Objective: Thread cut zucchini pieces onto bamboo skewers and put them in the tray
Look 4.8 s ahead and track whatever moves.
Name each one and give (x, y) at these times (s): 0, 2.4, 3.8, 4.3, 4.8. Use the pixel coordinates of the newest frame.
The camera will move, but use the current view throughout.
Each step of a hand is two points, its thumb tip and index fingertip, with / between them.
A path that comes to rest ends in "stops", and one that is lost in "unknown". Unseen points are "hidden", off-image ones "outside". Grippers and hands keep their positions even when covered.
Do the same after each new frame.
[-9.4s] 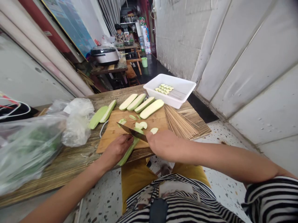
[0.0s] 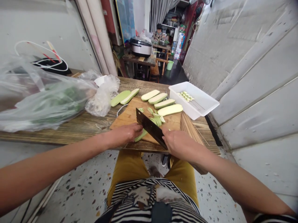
dark cleaver with wooden handle: (150, 128) (149, 129) (145, 131) stops
right hand: (166, 139)/(164, 137) (164, 139)/(164, 138) (162, 145)/(159, 141) (162, 143)/(160, 140) (160, 144)/(158, 141)

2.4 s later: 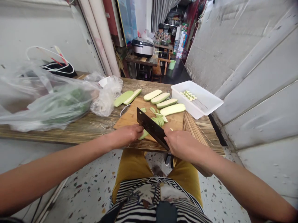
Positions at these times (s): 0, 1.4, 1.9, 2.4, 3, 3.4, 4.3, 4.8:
dark cleaver with wooden handle: (152, 128) (148, 130) (148, 129) (146, 131) stops
left hand: (139, 136)/(144, 136) (138, 135)/(142, 137) (137, 136)/(140, 138) (137, 136)/(140, 138) (136, 137)/(138, 137) (134, 137)/(138, 139) stops
right hand: (167, 139)/(167, 138) (165, 144)/(161, 140) (165, 142)/(163, 139) (163, 143)/(161, 140) stops

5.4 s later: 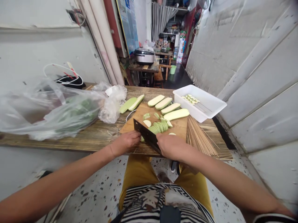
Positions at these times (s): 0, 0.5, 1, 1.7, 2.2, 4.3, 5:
dark cleaver with wooden handle: (147, 135) (148, 124) (155, 116) (161, 128) (172, 132) (113, 106) (113, 106)
pale half-moon zucchini slice: (148, 123) hidden hidden (150, 121) (145, 121) (137, 112) (137, 112)
left hand: (138, 139)/(141, 139) (138, 136)/(140, 131) (129, 139)/(129, 132) (150, 122)/(151, 118) (143, 121)/(146, 116) (126, 157)/(128, 149) (155, 138)/(144, 124)
right hand: (159, 144)/(159, 141) (159, 131)/(161, 131) (179, 119)/(176, 114) (180, 121)/(175, 120) (193, 127)/(188, 126) (151, 114)/(148, 113) (204, 138)/(206, 139)

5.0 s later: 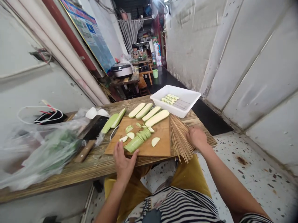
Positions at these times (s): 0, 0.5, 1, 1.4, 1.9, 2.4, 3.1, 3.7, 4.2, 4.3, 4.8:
green zucchini half, cut into a row of slices: (137, 141) (140, 139) (138, 137) (137, 135) (130, 133) stops
pale half-moon zucchini slice: (155, 141) (155, 141) (155, 141) (155, 141) (155, 141) (155, 141) (145, 137) (137, 138) (138, 137) (138, 137) (145, 135)
thin bamboo skewer: hidden hidden hidden (184, 129) (187, 144) (182, 157) (167, 159) (152, 154) (154, 154) (155, 154) (154, 147)
left hand: (136, 150)/(121, 140) (140, 142)/(130, 135) (137, 139)/(131, 129) (140, 138)/(133, 125) (149, 133)/(150, 124) (159, 144)/(153, 142) (145, 136)/(145, 135) (133, 136)/(135, 134) (134, 135)/(135, 134) (135, 135)/(136, 134) (142, 132)/(143, 131)
right hand: (186, 133)/(189, 133) (185, 127)/(184, 125) unknown

